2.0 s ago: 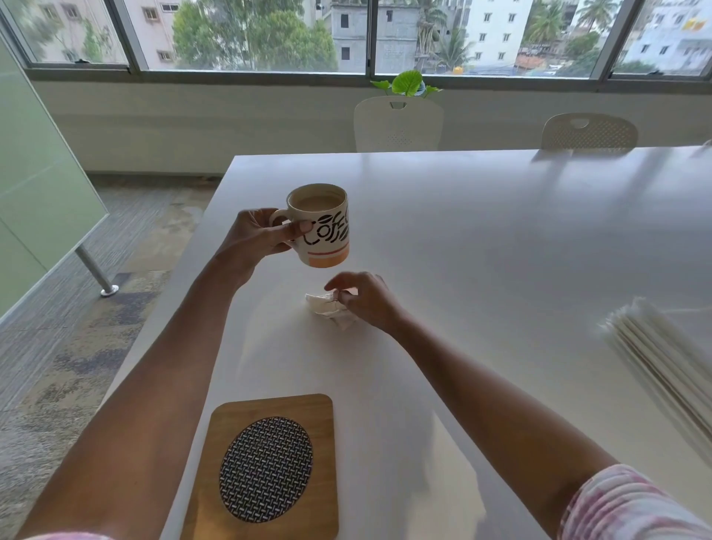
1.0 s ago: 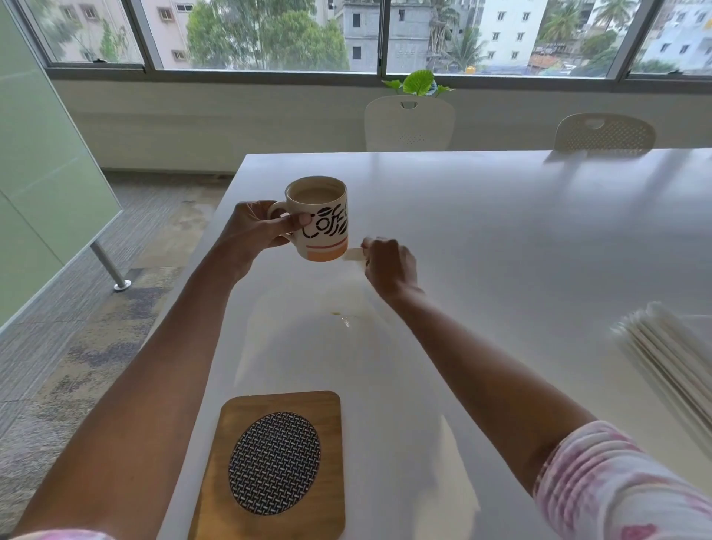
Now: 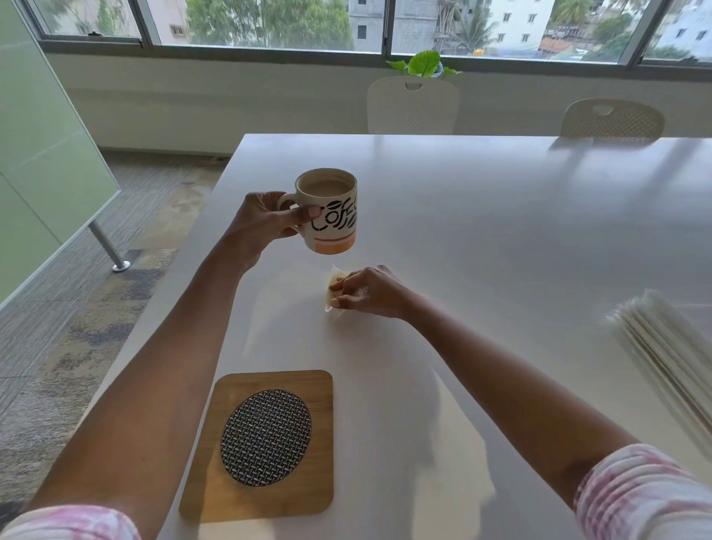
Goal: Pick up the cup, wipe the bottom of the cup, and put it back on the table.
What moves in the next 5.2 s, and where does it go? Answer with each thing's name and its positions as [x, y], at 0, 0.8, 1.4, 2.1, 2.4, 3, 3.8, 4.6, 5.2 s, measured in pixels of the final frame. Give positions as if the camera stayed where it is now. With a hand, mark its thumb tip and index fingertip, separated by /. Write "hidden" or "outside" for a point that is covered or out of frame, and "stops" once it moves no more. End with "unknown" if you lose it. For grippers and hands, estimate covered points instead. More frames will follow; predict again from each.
white and orange coffee mug: [327, 212] [330, 211] [329, 205] [323, 211] [326, 211] [329, 217] [349, 226] [351, 219] [341, 215]
crumpled white tissue: [336, 289] [373, 288] [363, 286] [335, 275] [348, 292] [382, 300] [346, 270] [370, 265] [336, 288]
left hand: [315, 212]/[310, 211] [319, 216]/[301, 220] [320, 209]/[303, 209] [311, 213]/[300, 215] [314, 215]/[306, 217] [317, 218]/[305, 220] [338, 224]/[332, 226] [341, 221]/[323, 230] [332, 217]/[317, 224]
right hand: [335, 304]/[335, 296] [373, 294]/[373, 295] [357, 273]/[345, 278] [344, 292]/[326, 285] [359, 310]/[341, 300] [383, 316]/[369, 309] [358, 263]/[347, 238] [378, 273]/[373, 250] [357, 285]/[338, 276]

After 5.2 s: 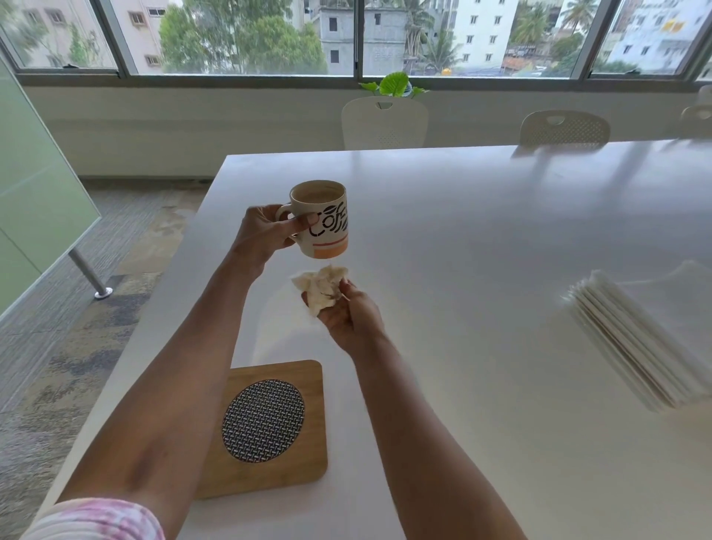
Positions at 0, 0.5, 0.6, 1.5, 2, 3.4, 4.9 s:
white and orange coffee mug: [320, 219] [319, 213] [321, 211] [329, 210] [343, 211] [339, 214] [322, 255]
crumpled white tissue: [320, 286] [395, 276] [399, 275] [384, 270] [369, 250] [369, 247] [409, 245]
left hand: [313, 221]/[300, 229] [312, 213]/[295, 219] [312, 211]/[295, 218] [320, 210]/[305, 216] [332, 213]/[317, 219] [329, 215]/[315, 222] [315, 259]/[311, 257]
right hand: [339, 281]/[321, 275] [399, 289]/[395, 267] [403, 288]/[403, 268] [389, 282]/[390, 264] [363, 255]/[370, 236] [358, 261]/[366, 245] [416, 263]/[409, 245]

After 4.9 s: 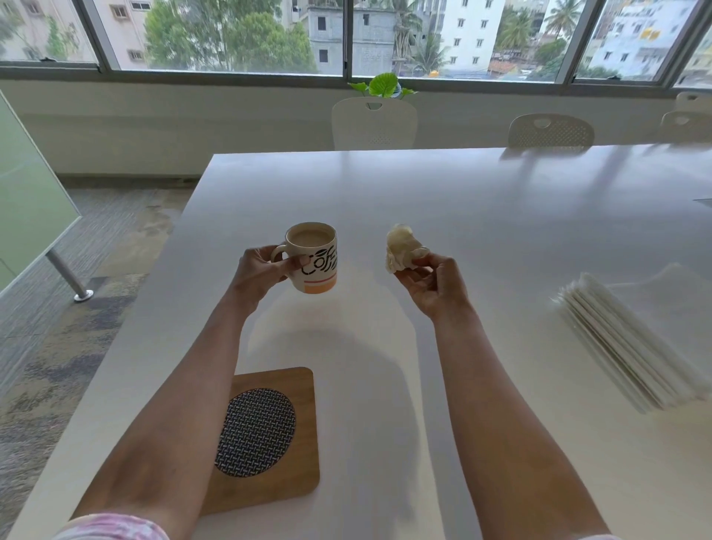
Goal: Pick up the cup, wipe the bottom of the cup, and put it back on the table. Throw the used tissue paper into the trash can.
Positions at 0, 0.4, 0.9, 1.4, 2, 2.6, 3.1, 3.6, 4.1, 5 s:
crumpled white tissue: [402, 248] [399, 248] [395, 251] [392, 251] [385, 253] [328, 296] [114, 409] outside outside outside
left hand: [306, 263]/[301, 260] [303, 271]/[301, 268] [302, 278]/[300, 272] [286, 261]/[269, 245] [380, 266]/[384, 222] [330, 321]/[318, 289] [91, 462]/[72, 438] outside outside outside
right hand: [408, 267]/[401, 248] [406, 266]/[400, 248] [402, 271]/[395, 250] [398, 267]/[391, 252] [400, 265]/[396, 246] [350, 327]/[340, 294] [123, 457]/[97, 430] outside outside outside

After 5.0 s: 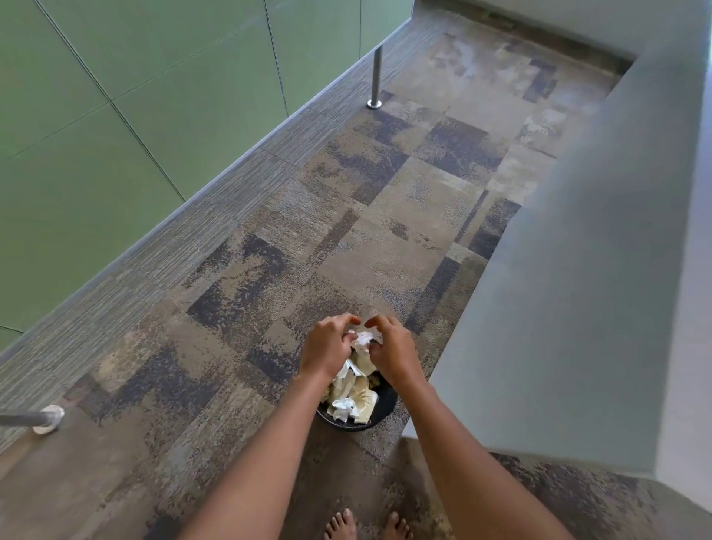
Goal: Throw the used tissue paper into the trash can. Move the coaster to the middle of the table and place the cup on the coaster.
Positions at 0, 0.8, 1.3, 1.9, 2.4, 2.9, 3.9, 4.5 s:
crumpled white tissue: [362, 340] [348, 393] [348, 393] hidden hidden hidden hidden hidden
left hand: [350, 337]/[356, 321] [360, 330]/[355, 307] [460, 275]/[455, 230] outside outside outside outside outside
right hand: [373, 346]/[366, 326] [371, 328]/[366, 309] [479, 284]/[475, 236] outside outside outside outside outside

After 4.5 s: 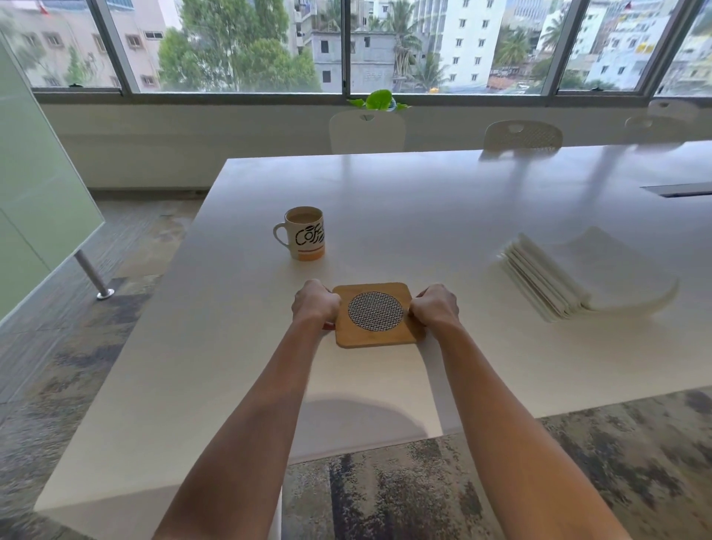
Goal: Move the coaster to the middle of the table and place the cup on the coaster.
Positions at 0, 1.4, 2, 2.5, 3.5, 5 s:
white and orange coffee mug: [305, 234] [305, 234] [306, 233] [321, 221] [373, 276] [376, 291]
left hand: [333, 303]/[330, 299] [300, 245]/[283, 222] [301, 243]/[296, 224] [315, 232]/[313, 210] [362, 294]/[361, 262] [368, 271]/[351, 247]
right hand: [416, 313]/[415, 314] [321, 240]/[328, 217] [313, 240]/[311, 218] [331, 229]/[328, 205] [380, 292]/[384, 257] [402, 243]/[397, 241]

